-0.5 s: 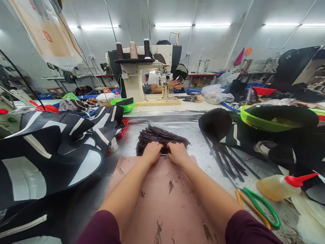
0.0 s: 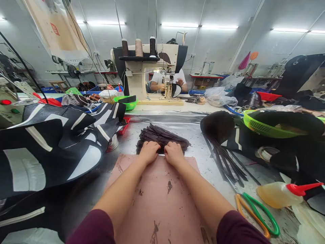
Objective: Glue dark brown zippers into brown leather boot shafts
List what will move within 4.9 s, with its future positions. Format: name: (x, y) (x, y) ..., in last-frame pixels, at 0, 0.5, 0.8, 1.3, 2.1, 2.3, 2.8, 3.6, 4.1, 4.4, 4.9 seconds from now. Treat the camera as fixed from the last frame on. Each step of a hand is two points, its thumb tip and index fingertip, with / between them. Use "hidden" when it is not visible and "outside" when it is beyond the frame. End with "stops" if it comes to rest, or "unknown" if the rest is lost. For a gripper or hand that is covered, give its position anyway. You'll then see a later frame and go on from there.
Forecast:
dark brown zipper: hidden (165, 171) (163, 216) (175, 226) (175, 225) (176, 227) (180, 236) (176, 230) stops
brown leather boot shaft with black taped lining: (30, 218) (30, 218) (30, 218) (30, 218) (30, 218) (30, 218) (30, 218) outside outside outside outside
left hand: (156, 152)/(159, 149) (155, 161)/(160, 156) (154, 159)/(158, 154) (150, 201)/(150, 199) (139, 224)/(133, 234) (136, 225)/(131, 235) (39, 237)/(40, 230) unknown
right hand: (166, 151)/(165, 152) (177, 185)/(169, 186) outside (194, 243)/(177, 241) outside/(174, 230) outside/(176, 232) outside/(180, 238) unknown

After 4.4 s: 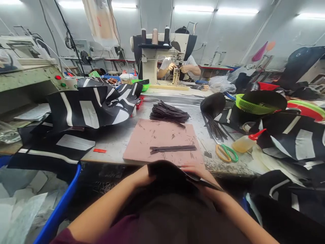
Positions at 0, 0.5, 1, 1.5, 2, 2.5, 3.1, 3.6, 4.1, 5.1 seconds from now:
dark brown zipper: (173, 148) (173, 148) (173, 148) (173, 148) (168, 153) (171, 153) stops
brown leather boot shaft with black taped lining: (175, 184) (179, 189) (171, 188) (170, 189) (166, 187) (169, 183) (170, 182) (172, 183) (176, 181) (181, 180)
left hand: (161, 175)/(168, 166) (164, 188)/(168, 190) (161, 167)/(169, 172) (153, 163)/(158, 160) (147, 164)/(151, 162) (147, 163)/(150, 163) (150, 162)/(152, 162) (151, 162)/(153, 163) (154, 166)/(154, 160) (166, 173)/(164, 158)
right hand: (188, 176)/(182, 167) (193, 166)/(186, 168) (169, 163)/(171, 166) (167, 158)/(170, 164) (160, 157)/(164, 161) (160, 157)/(164, 161) (160, 156)/(164, 160) (161, 157)/(164, 160) (164, 154)/(170, 158) (172, 152)/(177, 156)

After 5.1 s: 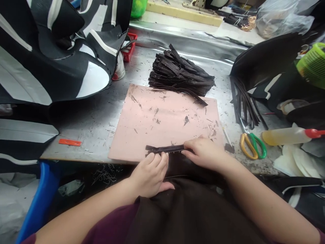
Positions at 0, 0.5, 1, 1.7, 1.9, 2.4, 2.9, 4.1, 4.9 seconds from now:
dark brown zipper: (180, 147) (179, 148) (180, 146) (180, 144) (178, 144) (179, 144) (178, 143) (182, 157) (187, 167)
brown leather boot shaft with black taped lining: (183, 167) (186, 167) (190, 163) (194, 160) (193, 159) (194, 161) (195, 162) (209, 173) (219, 187)
left hand: (175, 187)/(170, 158) (177, 170)/(182, 157) (178, 166)/(180, 158) (183, 162)/(189, 154) (183, 162)/(190, 153) (189, 162)/(188, 156) (194, 157)/(197, 152) (215, 149)/(216, 148) (222, 160)/(230, 160)
right hand: (184, 151)/(190, 156) (183, 151)/(187, 153) (205, 147)/(200, 135) (213, 138)/(209, 135) (203, 144)/(204, 131) (206, 143)/(210, 147) (206, 142)/(210, 144) (228, 145)/(223, 145) (239, 159)/(230, 161)

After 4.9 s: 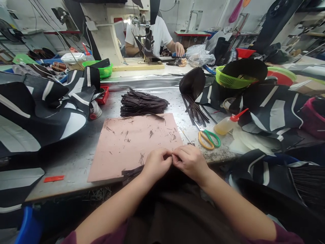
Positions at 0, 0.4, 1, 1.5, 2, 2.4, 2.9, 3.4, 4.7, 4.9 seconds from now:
dark brown zipper: (142, 170) (142, 169) (157, 160) (157, 155) (158, 151) (158, 151) (161, 153) (161, 153) (156, 152) (153, 154)
brown leather boot shaft with black taped lining: (169, 179) (168, 179) (166, 173) (168, 167) (169, 163) (170, 164) (173, 166) (175, 167) (179, 164) (178, 164)
scissors with yellow and green handles: (206, 137) (206, 137) (206, 137) (202, 134) (204, 173) (203, 177) (199, 177) (199, 179) (213, 140) (212, 142)
small dark zipper tape scrap: (191, 145) (191, 145) (191, 145) (191, 145) (191, 145) (191, 145) (191, 145) (191, 145) (191, 145) (184, 132)
left hand: (170, 158)/(176, 157) (172, 159)/(176, 159) (170, 156)/(171, 158) (174, 150)/(172, 151) (174, 146)/(172, 147) (175, 146)/(172, 147) (177, 147)/(174, 146) (180, 147)/(177, 152) (186, 153)/(182, 150) (180, 153)/(179, 150)
right hand: (175, 153)/(173, 156) (177, 154)/(173, 157) (204, 150)/(206, 159) (208, 140)/(206, 128) (197, 168)/(190, 163) (196, 172)/(187, 167) (191, 173)/(188, 164) (194, 174)/(187, 165) (200, 137)/(199, 135) (186, 135)/(183, 132)

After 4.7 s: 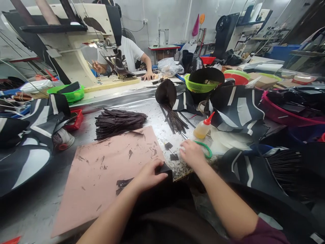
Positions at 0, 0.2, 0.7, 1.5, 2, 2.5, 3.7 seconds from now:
dark brown zipper: (133, 182) (130, 184) (126, 188) (127, 187) (126, 186) (122, 191) (64, 238)
brown leather boot shaft with black taped lining: (160, 188) (159, 190) (157, 191) (157, 191) (156, 188) (153, 191) outside
thin white stick: hidden hidden (177, 158) (161, 127) hidden hidden hidden
small dark zipper tape scrap: (169, 146) (166, 147) (170, 163) (170, 163) (170, 163) (170, 163) hidden
left hand: (166, 174)/(162, 170) (160, 175)/(159, 172) (155, 174)/(154, 173) (157, 176)/(155, 174) (156, 174)/(156, 173) (153, 174)/(155, 170) outside
right hand: (181, 149)/(180, 146) (167, 149)/(165, 147) (180, 150)/(177, 152) (160, 130)/(159, 126) (170, 168)/(167, 163) (164, 167)/(163, 152) outside

